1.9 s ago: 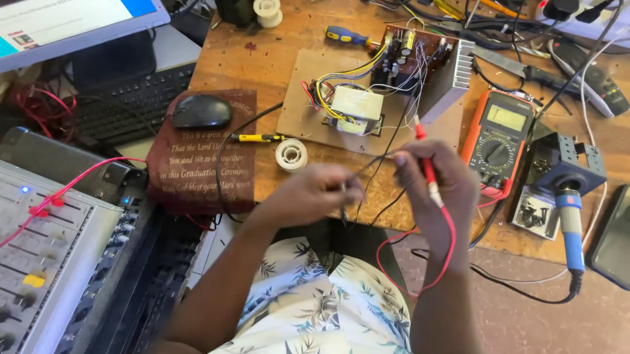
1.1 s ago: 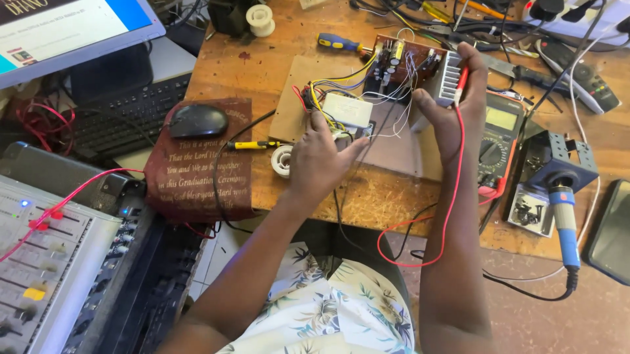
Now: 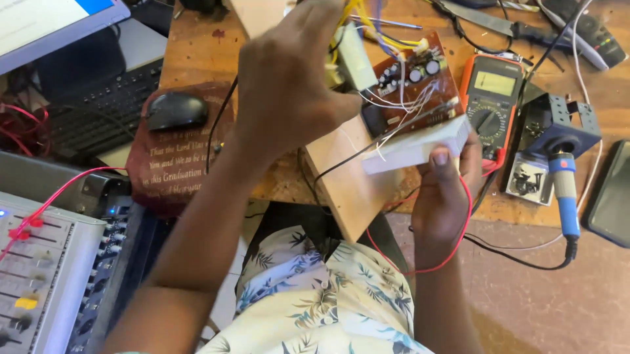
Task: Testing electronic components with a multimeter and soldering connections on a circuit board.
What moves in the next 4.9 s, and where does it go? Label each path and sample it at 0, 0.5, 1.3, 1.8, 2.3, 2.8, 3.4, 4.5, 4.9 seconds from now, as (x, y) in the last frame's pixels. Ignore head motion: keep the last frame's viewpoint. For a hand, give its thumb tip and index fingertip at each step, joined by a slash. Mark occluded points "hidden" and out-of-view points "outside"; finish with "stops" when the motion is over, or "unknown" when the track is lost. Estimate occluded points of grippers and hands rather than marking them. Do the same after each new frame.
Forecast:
amplifier circuit board assembly on brown panel: (364, 103) (405, 118) (434, 136) (449, 138) (457, 145) (449, 147) (393, 134) (383, 126) (389, 137)
red multimeter probe: hidden hidden hidden (493, 190) hidden hidden (473, 202) (473, 220) (508, 230)
left hand: (342, 92)/(346, 5) (373, 96)/(401, 43) (396, 106)/(451, 42) (416, 113)/(470, 48) (423, 122)/(489, 59) (418, 126)/(493, 56) (369, 126)/(357, 76) (430, 197)/(429, 172) (408, 191)/(405, 163)
right hand: (440, 152)/(452, 117) (456, 172)/(451, 163) (462, 184)/(464, 152) (462, 194)/(475, 140) (467, 195)/(469, 138) (462, 199)/(473, 155) (414, 189)/(484, 161) (438, 214)/(447, 213) (475, 206)/(485, 197)

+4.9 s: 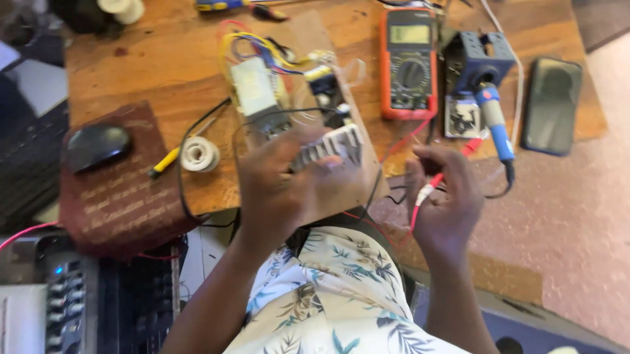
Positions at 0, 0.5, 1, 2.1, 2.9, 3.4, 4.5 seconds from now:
amplifier circuit board assembly on brown panel: (300, 113) (293, 115) (317, 108) (293, 101) (297, 105) stops
red multimeter probe: (445, 172) (426, 172) (404, 176) (410, 69) (367, 178) (365, 178) (355, 144)
black multimeter probe: hidden hidden hidden hidden hidden (269, 198) (284, 152)
left hand: (339, 161)/(327, 135) (330, 149)/(317, 127) (315, 155)/(294, 130) (279, 207)/(292, 197) (233, 186)/(232, 142) (273, 195)/(282, 179) (306, 137)/(304, 124)
right hand: (411, 158)/(417, 147) (403, 176)/(395, 166) (374, 156)/(386, 123) (366, 47)/(387, 21) (343, 166)/(342, 178) (346, 176)/(330, 155) (339, 131)/(348, 131)

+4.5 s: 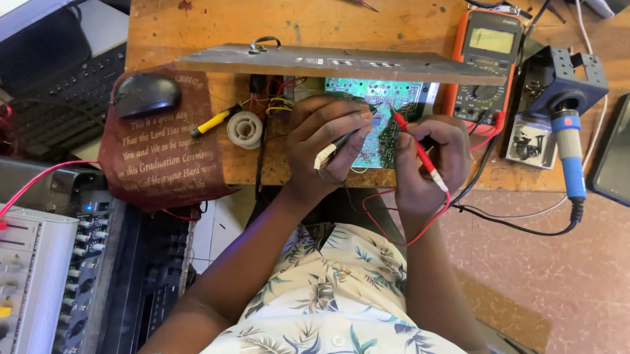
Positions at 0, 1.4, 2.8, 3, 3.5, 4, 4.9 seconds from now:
right hand: (405, 129)/(413, 132) (408, 154)/(411, 147) (417, 128)/(422, 129) (415, 128)/(421, 129) (415, 121)/(420, 125) (419, 121)/(420, 123) (415, 125)/(418, 126)

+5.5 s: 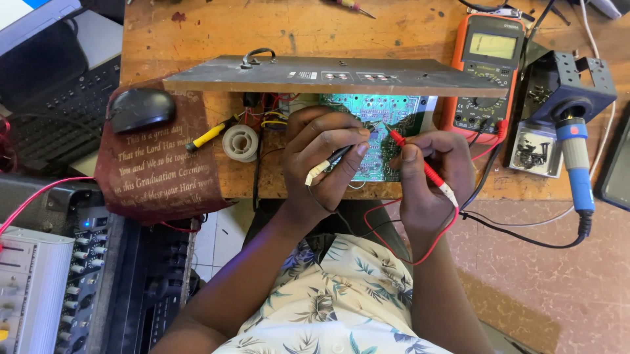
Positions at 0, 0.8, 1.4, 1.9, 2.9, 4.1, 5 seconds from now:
amplifier circuit board assembly on brown panel: (352, 100) (352, 100) (352, 100) (352, 100) (352, 100) (352, 100) (336, 77)
red multimeter probe: (421, 162) (416, 164) (406, 171) (402, 176) (402, 164) (458, 171) (415, 140)
black multimeter probe: (337, 155) (338, 156) (279, 169) (317, 174) (328, 156) (271, 189) (295, 147)
left hand: (366, 142)/(371, 132) (369, 143)/(373, 133) (320, 157)/(318, 143) (349, 155)/(350, 140) (360, 138)/(363, 126) (304, 180)/(296, 154) (327, 140)/(313, 93)
right hand: (411, 144)/(415, 145) (410, 146)/(415, 146) (407, 157)/(413, 155) (391, 158)/(401, 156) (391, 146)/(399, 144) (430, 142)/(424, 133) (391, 121)/(409, 93)

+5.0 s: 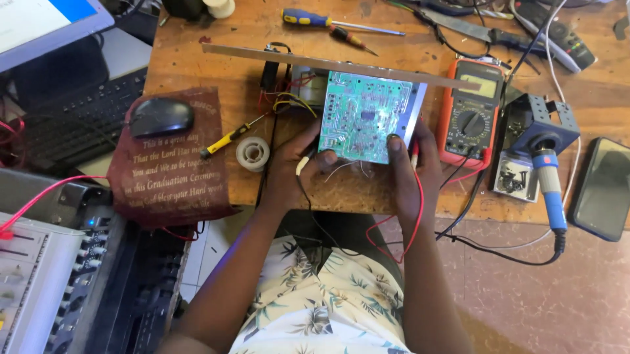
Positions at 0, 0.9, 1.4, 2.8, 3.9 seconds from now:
red multimeter probe: (414, 154) (381, 170) stops
black multimeter probe: (308, 155) (294, 182) stops
white spool of solder wire: (253, 153) (251, 150) (250, 151) (341, 256) outside
blue and grey soldering iron: (548, 182) (548, 182) hidden (556, 205) (460, 183)
left hand: (336, 152)/(326, 111) (243, 171)/(259, 145) (262, 160)/(246, 140) (356, 252)/(352, 239) outside
right hand: (393, 139)/(409, 117) (447, 183)/(435, 155) unknown

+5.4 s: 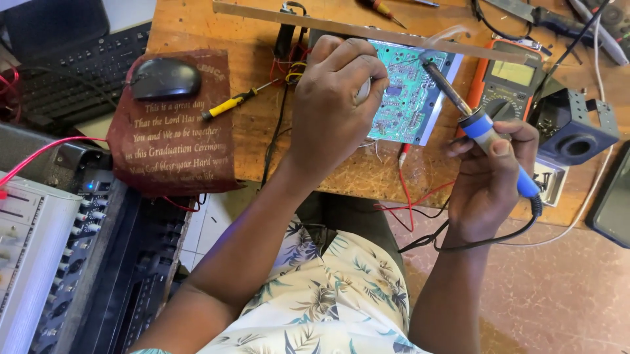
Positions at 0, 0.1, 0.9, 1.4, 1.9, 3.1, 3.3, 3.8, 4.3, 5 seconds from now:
white spool of solder wire: (362, 91) (363, 90) (351, 99) (356, 99) (356, 99) (362, 99) (360, 101) (346, 105) (342, 108) (340, 111)
blue and grey soldering iron: (482, 133) (483, 132) (468, 136) (467, 138) (465, 136) (436, 147) (432, 148) (430, 148) (446, 149) (462, 149)
left hand: (386, 71)/(382, 80) (387, 71)/(382, 81) (371, 83)/(371, 86) (374, 82)/(374, 86) (374, 79)/(372, 87) (378, 76)/(375, 86) (375, 79)/(373, 89) (367, 89)/(364, 94) (363, 94)/(361, 99) (363, 96)/(362, 101)
right hand: (495, 144)/(498, 134) (493, 146)/(498, 135) (482, 154)/(486, 142) (475, 155)/(481, 147) (478, 156)/(482, 142) (433, 165)/(446, 155) (423, 166)/(438, 157) (425, 169)/(439, 156) (450, 172)/(460, 151) (476, 172)/(474, 149)

